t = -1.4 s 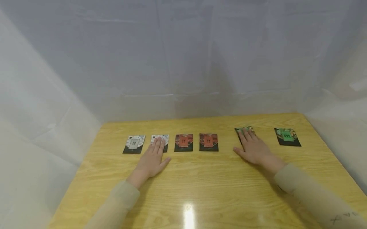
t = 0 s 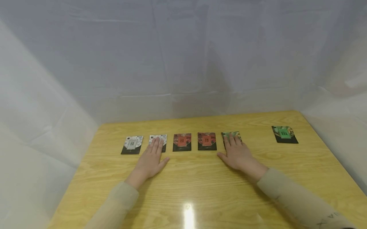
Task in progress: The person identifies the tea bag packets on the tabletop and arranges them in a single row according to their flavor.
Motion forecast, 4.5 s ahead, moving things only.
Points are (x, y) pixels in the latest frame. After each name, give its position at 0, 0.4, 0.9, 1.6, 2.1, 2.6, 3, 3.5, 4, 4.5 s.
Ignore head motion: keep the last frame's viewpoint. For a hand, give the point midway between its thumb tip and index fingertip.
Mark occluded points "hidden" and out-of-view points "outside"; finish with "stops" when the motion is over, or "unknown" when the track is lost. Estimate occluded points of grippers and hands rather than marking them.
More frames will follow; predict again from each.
right hand: (216, 142) (214, 142) (215, 142) (225, 134) (243, 131) (257, 131) (263, 133) (265, 137) (264, 138) (259, 138)

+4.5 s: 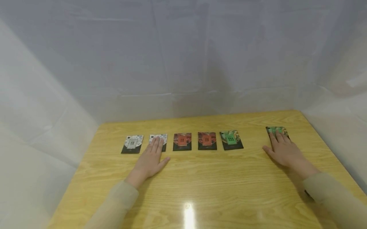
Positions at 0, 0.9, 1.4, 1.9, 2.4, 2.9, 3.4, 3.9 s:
green and black tea bag packet: (279, 135) (261, 136) (258, 137) (256, 138) stops
right hand: (259, 138) (243, 140) unknown

